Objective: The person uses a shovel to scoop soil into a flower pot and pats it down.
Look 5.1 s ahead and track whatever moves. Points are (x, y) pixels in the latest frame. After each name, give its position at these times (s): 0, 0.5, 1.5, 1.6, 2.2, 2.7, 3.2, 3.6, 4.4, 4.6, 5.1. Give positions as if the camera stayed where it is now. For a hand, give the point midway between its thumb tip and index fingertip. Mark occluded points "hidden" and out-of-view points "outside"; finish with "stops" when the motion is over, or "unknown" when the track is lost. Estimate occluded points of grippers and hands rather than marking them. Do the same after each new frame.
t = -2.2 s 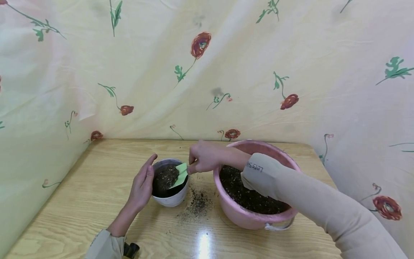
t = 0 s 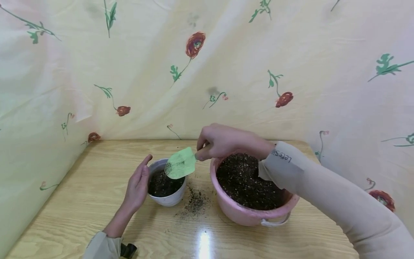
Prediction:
green garden trowel with wooden handle: (186, 161) (198, 154) (223, 148) (223, 147) (230, 150) (246, 155) (254, 164) (263, 165) (268, 175) (263, 177) (258, 177)
left hand: (155, 160) (155, 160) (153, 160) (154, 160) (154, 159) (182, 164) (222, 164) (225, 159) stops
right hand: (208, 161) (218, 155) (243, 150) (245, 150) (251, 152) (267, 158) (273, 165) (281, 167) (285, 175) (281, 176) (274, 177)

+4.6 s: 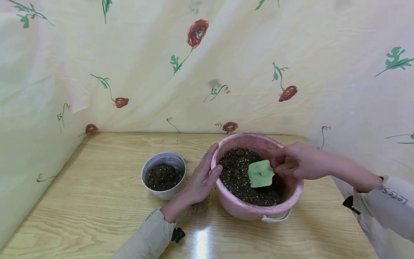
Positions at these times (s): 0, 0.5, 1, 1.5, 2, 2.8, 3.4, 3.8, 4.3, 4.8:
green garden trowel with wooden handle: (265, 173) (260, 173) (254, 173) (250, 172) (248, 171) (255, 165) (263, 158) (268, 149) (266, 147) (252, 140)
right hand: (284, 172) (277, 173) (270, 172) (265, 171) (263, 171) (275, 167) (286, 163) (291, 156) (289, 154) (275, 146)

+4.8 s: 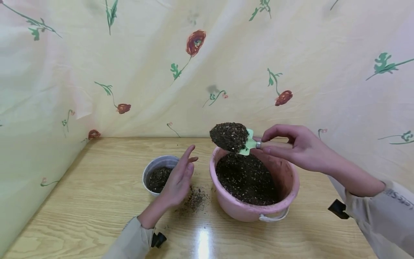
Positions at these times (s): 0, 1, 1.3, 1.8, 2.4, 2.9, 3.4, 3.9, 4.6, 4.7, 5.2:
green garden trowel with wooden handle: (248, 142) (205, 147) (197, 150) (184, 155) (182, 162) (183, 168) (186, 166) (186, 159) (210, 145) (215, 143) (238, 146)
left hand: (199, 153) (160, 153) (150, 156) (150, 157) (154, 159) (156, 160) (155, 160) (154, 159) (170, 154) (172, 153) (185, 149)
right hand: (270, 147) (225, 151) (214, 153) (200, 156) (196, 163) (197, 165) (200, 162) (203, 156) (228, 150) (234, 151) (260, 154)

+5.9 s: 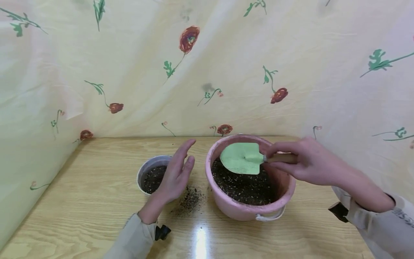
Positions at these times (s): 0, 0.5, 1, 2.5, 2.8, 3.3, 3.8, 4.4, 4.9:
green garden trowel with wooden handle: (253, 158) (268, 171) (271, 181) (259, 190) (254, 189) (247, 185) (243, 181) (253, 176) (257, 170)
left hand: (201, 148) (218, 152) (220, 154) (222, 157) unknown
right hand: (276, 167) (287, 174) (291, 183) (273, 189) (269, 188) (260, 184) (257, 181) (268, 177) (275, 172)

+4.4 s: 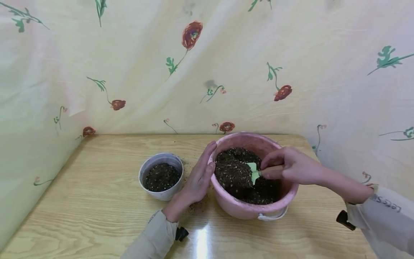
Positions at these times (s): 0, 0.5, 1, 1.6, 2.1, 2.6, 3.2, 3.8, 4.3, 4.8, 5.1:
green garden trowel with wooden handle: (254, 173) (257, 167) (258, 160) (263, 153) (261, 151) (241, 148) (217, 147) (196, 148) (177, 153) (178, 157) (181, 160)
left hand: (221, 152) (221, 152) (221, 152) (220, 152) (215, 152) (198, 153) (175, 151) (156, 150) (146, 150) (148, 153) (153, 156)
right hand: (269, 174) (275, 170) (277, 162) (285, 156) (283, 154) (260, 151) (235, 149) (212, 148) (192, 153) (192, 157) (195, 160)

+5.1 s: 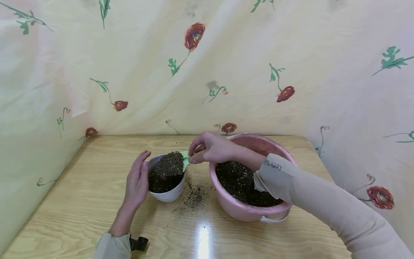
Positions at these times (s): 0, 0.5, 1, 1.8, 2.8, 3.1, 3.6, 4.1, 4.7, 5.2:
green garden trowel with wooden handle: (183, 161) (185, 162) (186, 164) (187, 164) (183, 158) (180, 156) (189, 145) (219, 141) (246, 144) (252, 154)
left hand: (154, 157) (159, 161) (160, 161) (159, 159) (156, 159) (154, 159) (157, 157) (164, 155) (189, 149) (222, 154)
right hand: (196, 161) (199, 161) (199, 163) (205, 163) (208, 160) (206, 159) (215, 149) (247, 148) (265, 153) (273, 160)

